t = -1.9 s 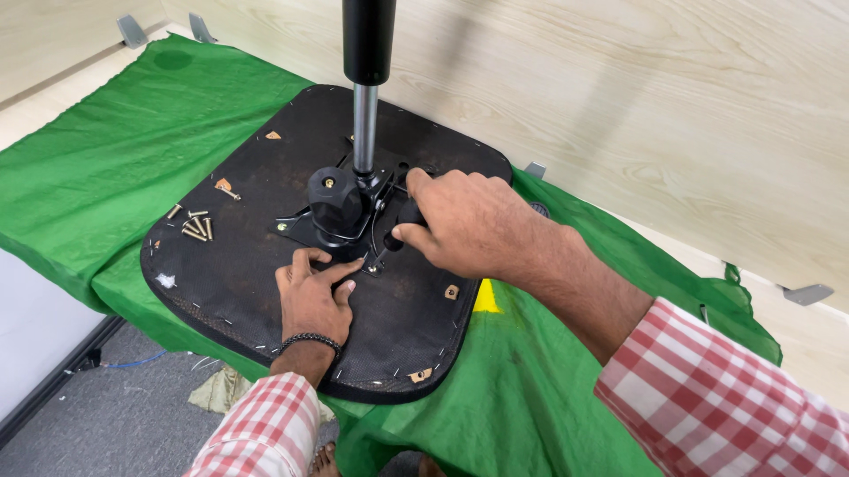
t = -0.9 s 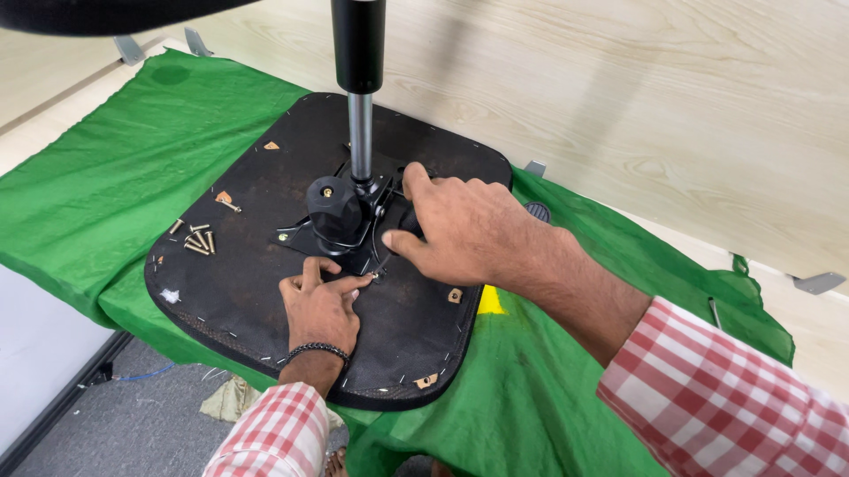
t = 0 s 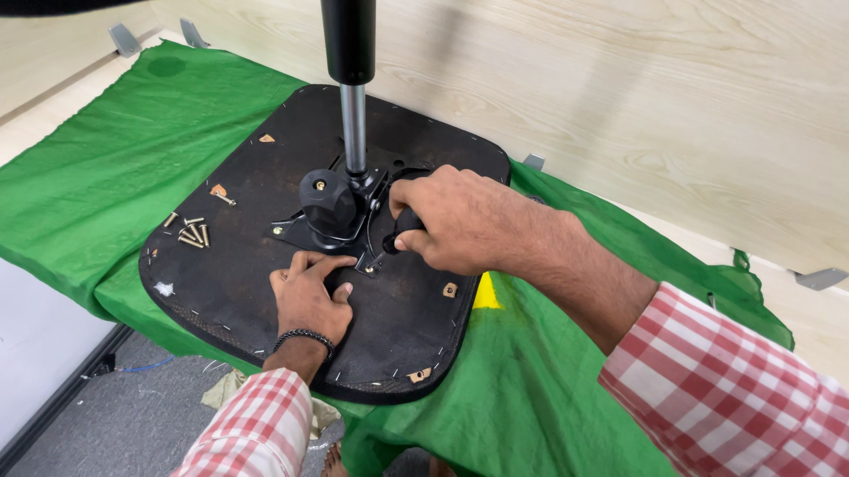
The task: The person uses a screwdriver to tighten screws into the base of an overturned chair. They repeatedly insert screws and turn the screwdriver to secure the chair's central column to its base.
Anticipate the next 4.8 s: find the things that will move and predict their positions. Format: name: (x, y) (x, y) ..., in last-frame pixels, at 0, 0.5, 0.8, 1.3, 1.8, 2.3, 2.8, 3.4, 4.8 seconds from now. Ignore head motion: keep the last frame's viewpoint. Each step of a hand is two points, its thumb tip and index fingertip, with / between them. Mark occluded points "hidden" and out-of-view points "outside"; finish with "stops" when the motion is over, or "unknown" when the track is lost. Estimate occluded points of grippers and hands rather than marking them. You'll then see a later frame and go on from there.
black-handled screwdriver: (394, 238) (402, 239) (388, 237) (381, 230) (381, 222) (373, 236) (380, 228) (375, 233) (376, 244)
left hand: (349, 293)/(354, 266) (351, 295)/(360, 272) (351, 293)/(357, 263) (353, 292)/(359, 264) (348, 291)/(361, 266) (355, 285)/(366, 267) (356, 288)/(362, 269) (357, 283)/(361, 269) (374, 270)/(365, 272)
right hand: (401, 250)/(408, 216) (407, 230)/(429, 219) (391, 228)/(405, 208) (376, 228)/(393, 202) (406, 218)/(404, 159) (367, 225)/(389, 200) (396, 228)/(400, 199) (387, 217)/(412, 211) (392, 228)/(400, 212)

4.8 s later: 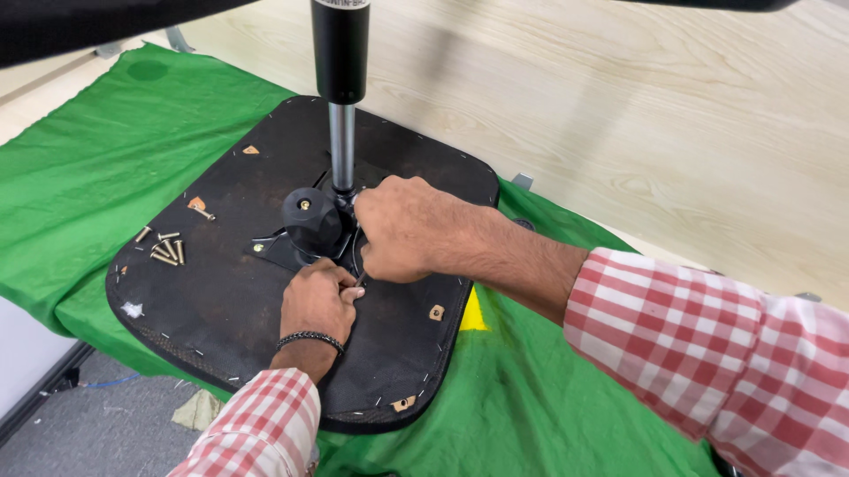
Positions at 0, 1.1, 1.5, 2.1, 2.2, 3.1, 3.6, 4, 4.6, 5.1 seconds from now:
black-handled screwdriver: (365, 269) (382, 257) (384, 260) (374, 268) (380, 269) (383, 278) (357, 280) (360, 282) (369, 289) (407, 290)
left hand: (361, 289)/(352, 290) (367, 288)/(359, 278) (372, 295)/(359, 280) (367, 290)/(357, 285) (362, 293)/(357, 284) (290, 291)/(283, 280) (199, 248)/(176, 231) (196, 237)/(172, 216) (200, 237)/(192, 235) (205, 246)/(205, 227)
right hand: (382, 254)/(391, 235) (408, 264)/(398, 225) (394, 269)/(400, 244) (387, 262)/(406, 245) (387, 268)/(410, 245) (424, 262)/(424, 275) (401, 270)/(400, 289) (404, 275)/(397, 293) (414, 282)/(406, 301) (452, 281)/(446, 303)

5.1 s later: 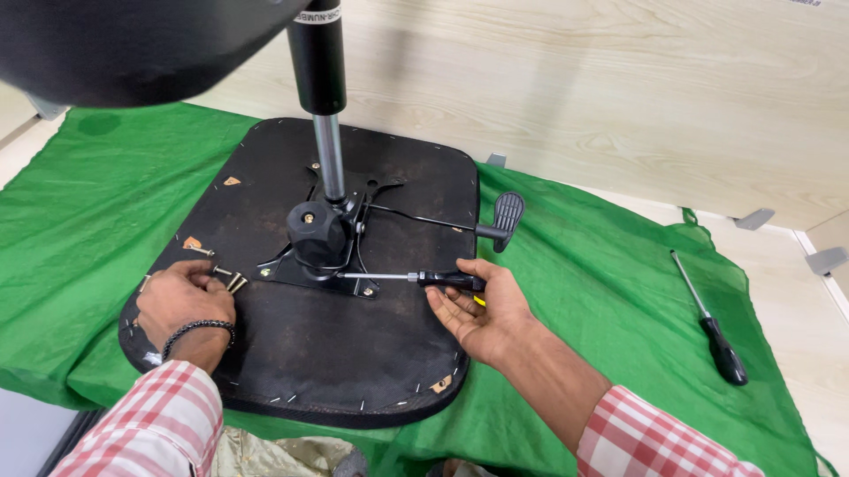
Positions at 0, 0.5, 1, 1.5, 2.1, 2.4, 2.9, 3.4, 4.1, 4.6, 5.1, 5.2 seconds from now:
black-handled screwdriver: (422, 278) (429, 275) (423, 274) (428, 258) (447, 231) (469, 209) (478, 169) (463, 161) (454, 154) stops
brass-colored screw: hidden hidden hidden hidden (304, 243) (423, 205) (401, 167) (390, 184) stops
left hand: (212, 286)/(207, 267) (224, 301)/(206, 290) (255, 259)/(238, 261) (245, 250)/(239, 244) (308, 234)/(290, 247) (429, 206)/(418, 196) (402, 171)/(398, 163) (392, 189)/(388, 178) (399, 194)/(389, 188) stops
right hand: (462, 260)/(460, 281) (469, 255)/(469, 276) (457, 252)/(455, 268) (447, 234)/(445, 246) (460, 212)/(459, 222) (484, 193)/(484, 196) (484, 162)/(492, 159) (464, 156)/(471, 153) (456, 154)/(464, 150) (452, 153)/(461, 147) (449, 152)/(458, 141) (448, 153)/(457, 141)

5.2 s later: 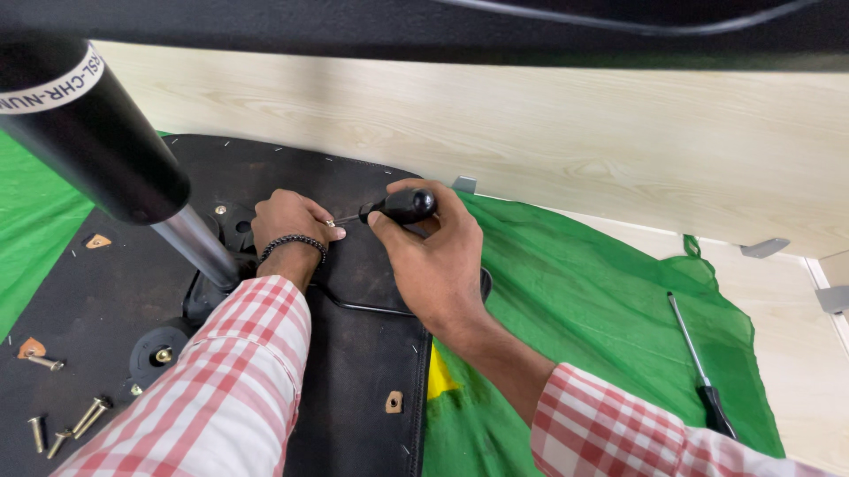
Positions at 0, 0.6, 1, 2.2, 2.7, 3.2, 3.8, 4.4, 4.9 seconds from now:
black-handled screwdriver: (379, 212) (371, 208) (363, 206) (349, 222) (362, 191) (355, 177) (342, 198) (354, 173) (337, 215)
left hand: (342, 234)/(328, 228) (335, 229)/(332, 226) (337, 229)/(337, 222) (332, 227)/(335, 217) (337, 224)/(334, 212) (333, 221)/(335, 213) (333, 214)/(336, 206) (336, 220)/(342, 210) (331, 223)/(337, 221)
right hand: (377, 218)/(393, 194) (364, 217)/(380, 192) (367, 223)/(367, 193) (348, 240)/(363, 212) (347, 198)/(381, 175) (322, 183)/(367, 176) (334, 211)/(332, 199) (328, 180)/(366, 177) (334, 209)/(359, 172)

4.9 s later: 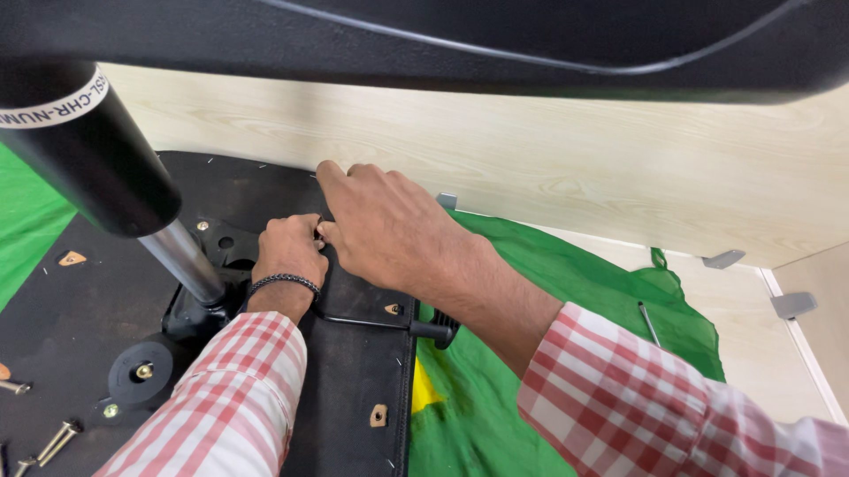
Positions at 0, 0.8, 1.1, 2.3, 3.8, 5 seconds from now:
left hand: (316, 244)/(322, 241) (316, 246)/(321, 240) (331, 235)/(330, 229) (321, 231)/(321, 233) (318, 236)/(311, 235) (314, 236)/(317, 225)
right hand: (320, 229)/(344, 194) (324, 222)/(364, 220) (325, 240)/(342, 214) (325, 241)/(350, 201) (314, 198)/(337, 213) (356, 231)/(360, 223)

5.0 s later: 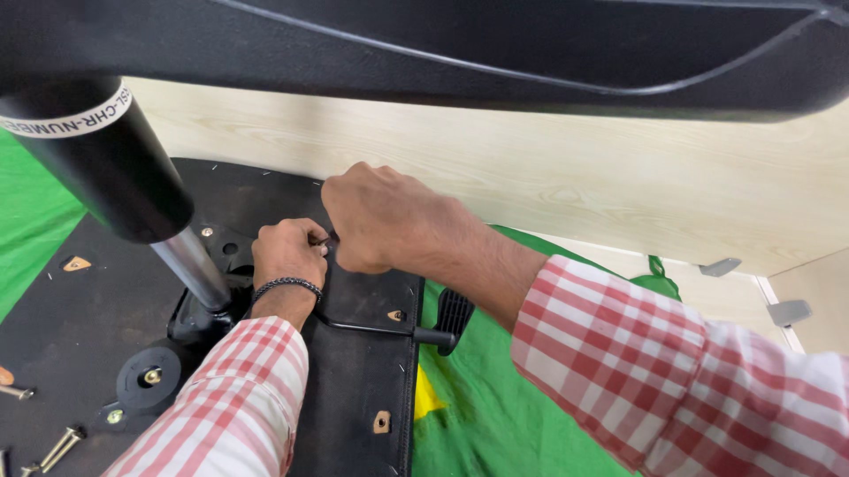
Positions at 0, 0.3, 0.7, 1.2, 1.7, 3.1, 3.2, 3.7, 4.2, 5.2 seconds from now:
black-handled screwdriver: (330, 238) (331, 249) (339, 245) (343, 231) (331, 238) (319, 218) (322, 209) (333, 220) (313, 205) (325, 203)
left hand: (320, 249)/(323, 238) (316, 248)/(323, 234) (323, 257)/(329, 239) (321, 255)/(323, 232) (341, 255)/(331, 249) (330, 251)/(318, 246) (332, 248)/(329, 243) (333, 251)/(333, 249) (322, 257)/(319, 249) (338, 247)/(330, 244)
right hand: (362, 243)/(366, 235) (351, 234)/(375, 241) (373, 254)/(382, 246) (356, 204)/(370, 223) (331, 215)/(372, 236) (302, 217)/(359, 231) (301, 203)/(360, 230) (320, 222)/(367, 236) (327, 222)/(325, 182) (309, 210)/(343, 184)

